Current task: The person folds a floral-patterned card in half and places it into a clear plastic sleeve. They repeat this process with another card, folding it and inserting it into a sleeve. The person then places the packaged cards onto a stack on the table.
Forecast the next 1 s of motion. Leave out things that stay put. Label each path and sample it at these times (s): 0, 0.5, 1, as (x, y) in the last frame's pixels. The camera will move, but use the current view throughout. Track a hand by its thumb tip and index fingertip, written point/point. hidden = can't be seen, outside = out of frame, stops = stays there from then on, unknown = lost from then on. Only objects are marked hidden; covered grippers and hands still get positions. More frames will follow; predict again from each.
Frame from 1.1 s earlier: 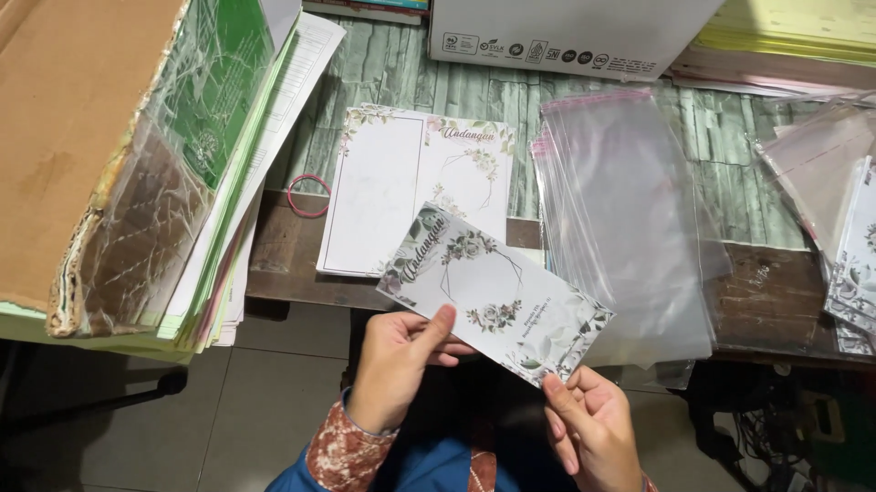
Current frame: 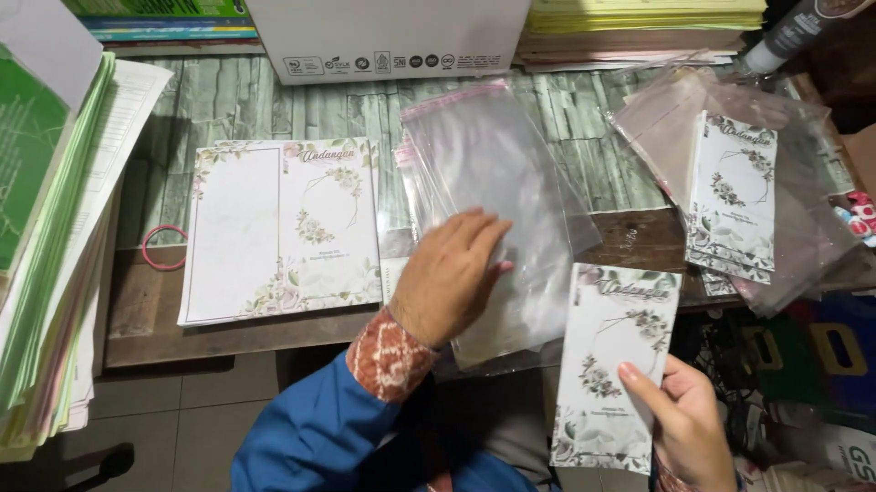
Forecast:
folded floral invitation card: (615, 366) (666, 342) (635, 309)
left hand: (506, 265)/(505, 224) (489, 266)/(485, 259) (387, 361)/(395, 360)
right hand: (624, 373)/(611, 351) (685, 346)/(667, 317) (653, 314)/(645, 278)

